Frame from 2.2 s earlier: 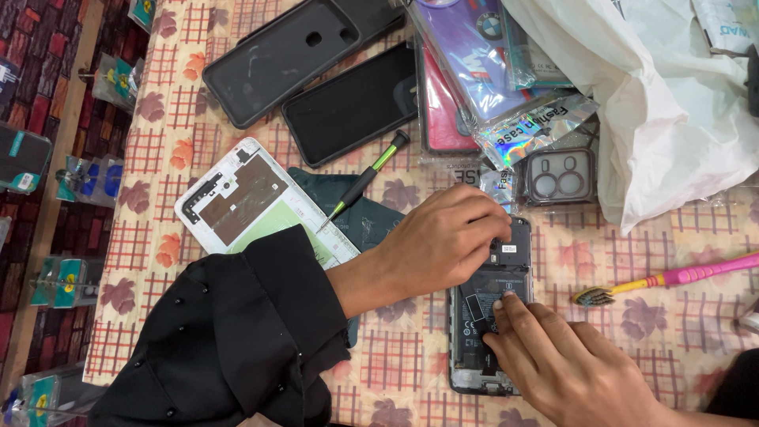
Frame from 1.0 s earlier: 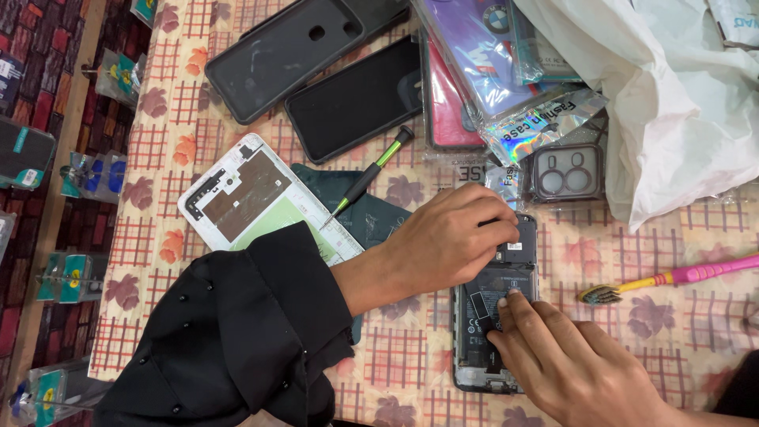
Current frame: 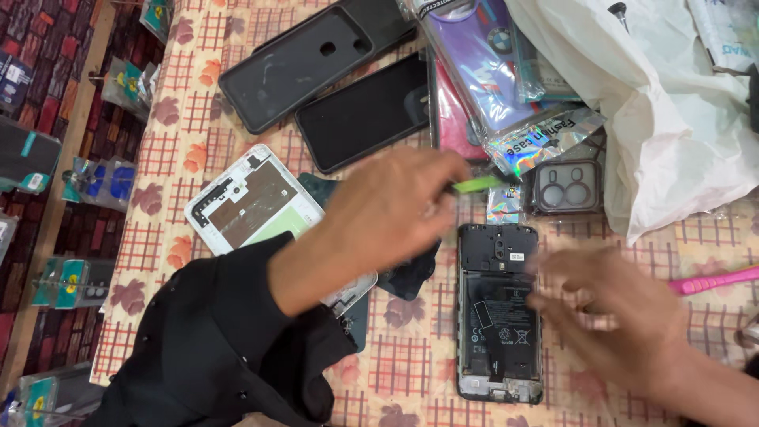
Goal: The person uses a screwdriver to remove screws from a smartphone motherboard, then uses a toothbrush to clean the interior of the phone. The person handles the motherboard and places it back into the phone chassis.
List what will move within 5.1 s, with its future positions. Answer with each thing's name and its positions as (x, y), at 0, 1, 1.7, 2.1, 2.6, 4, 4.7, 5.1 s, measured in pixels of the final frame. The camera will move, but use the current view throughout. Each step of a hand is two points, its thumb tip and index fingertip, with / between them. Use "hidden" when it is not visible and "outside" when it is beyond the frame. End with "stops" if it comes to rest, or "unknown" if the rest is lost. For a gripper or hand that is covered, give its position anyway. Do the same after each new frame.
green and black screwdriver: (460, 187) (598, 250) (597, 255) (593, 254) (560, 241) (585, 233) (577, 239) (566, 270)
left hand: (445, 201)/(450, 175) (492, 262)/(490, 250) (494, 262)/(491, 250) (493, 262)/(487, 252) (494, 261)/(491, 249) (463, 278)/(493, 254) (428, 276)/(492, 243) (488, 369)/(497, 271)
right hand: (544, 298)/(548, 273) (657, 255)/(629, 245) (667, 254)/(617, 257) (660, 260)/(619, 252) (548, 267)/(594, 223) (565, 262)/(594, 228) (554, 262)/(622, 232) (568, 280)/(551, 251)

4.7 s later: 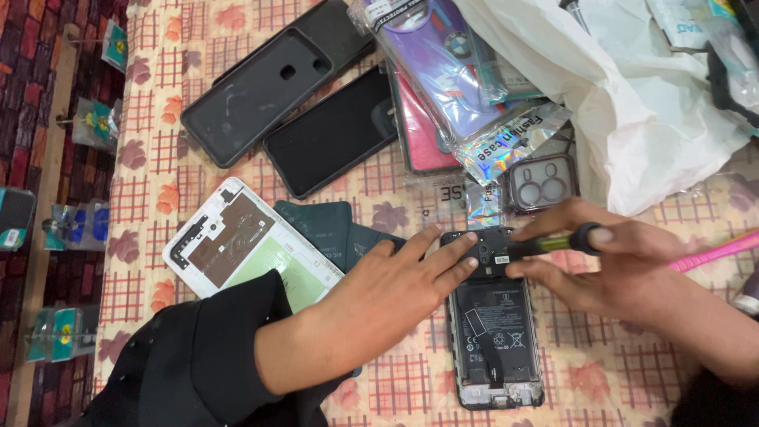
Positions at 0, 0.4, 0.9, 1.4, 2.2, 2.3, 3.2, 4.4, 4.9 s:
green and black screwdriver: (546, 244) (542, 274) (533, 254) (553, 235) (623, 221) (606, 231) (572, 284) (538, 251) (525, 253)
left hand: (410, 295)/(469, 255) (480, 383)/(476, 282) (474, 389)/(477, 283) (471, 376)/(478, 282) (472, 287)/(473, 225) (466, 271)/(479, 228) (447, 270)/(482, 243) stops
right hand: (530, 268)/(585, 235) (549, 282)/(523, 258) (545, 271)/(517, 247) (528, 263)/(584, 225) (582, 253)/(586, 234) (572, 254)/(582, 237) (561, 284)/(549, 251) (527, 258)/(573, 236) (524, 281)/(549, 250)

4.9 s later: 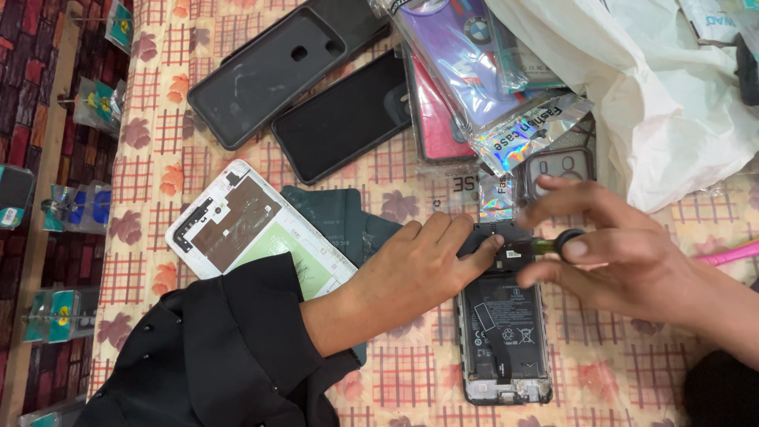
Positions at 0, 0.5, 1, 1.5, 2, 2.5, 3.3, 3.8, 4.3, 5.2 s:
green and black screwdriver: (541, 246) (546, 248) (551, 234) (535, 243) (544, 235) (536, 239) (524, 233) (523, 238) (529, 231) (538, 234)
left hand: (457, 265)/(494, 237) (454, 265)/(494, 236) (453, 266)/(495, 235) (455, 264)/(495, 235) (456, 265)/(497, 234) (481, 285)/(491, 237) (479, 280)/(483, 234) (478, 278)/(484, 230) (482, 275)/(478, 231) (484, 289)/(469, 224)
right hand: (537, 275)/(569, 242) (524, 263)/(572, 233) (544, 251)/(591, 228) (531, 264)/(567, 215) (552, 252)/(575, 222) (518, 257)/(563, 215) (511, 262)/(552, 218) (526, 255)/(547, 230) (528, 274)/(577, 238) (528, 269)/(578, 225)

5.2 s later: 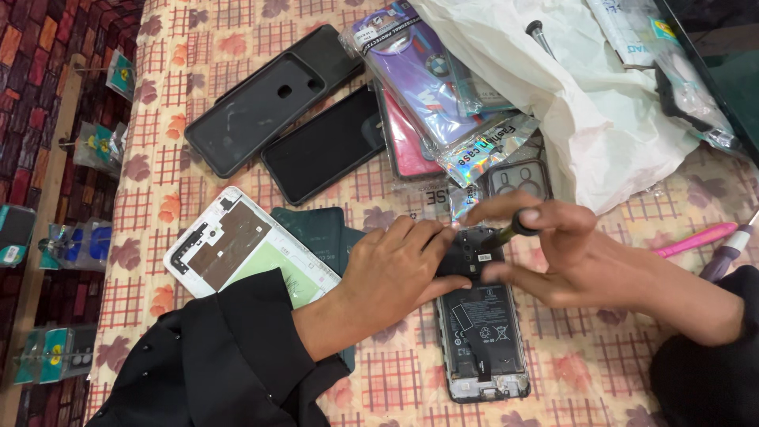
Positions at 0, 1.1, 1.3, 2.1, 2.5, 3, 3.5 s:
green and black screwdriver: (504, 235) (492, 237) (489, 252) (504, 221) (563, 212) (578, 214) (592, 237)
black motherboard cover with white label: (472, 253) (472, 253) (472, 253) (472, 253) (474, 246) (481, 247) (414, 221)
left hand: (463, 291)/(446, 231) (457, 278)/(449, 230) (439, 277)/(464, 229) (444, 273)/(448, 257) (453, 262)/(480, 239) (469, 283)/(465, 226) (408, 231)/(422, 208)
right hand: (500, 268)/(533, 223) (497, 264)/(509, 228) (488, 260)/(490, 228) (493, 251)/(517, 196) (532, 241)/(612, 184) (626, 191)/(549, 221) (629, 224)/(556, 237)

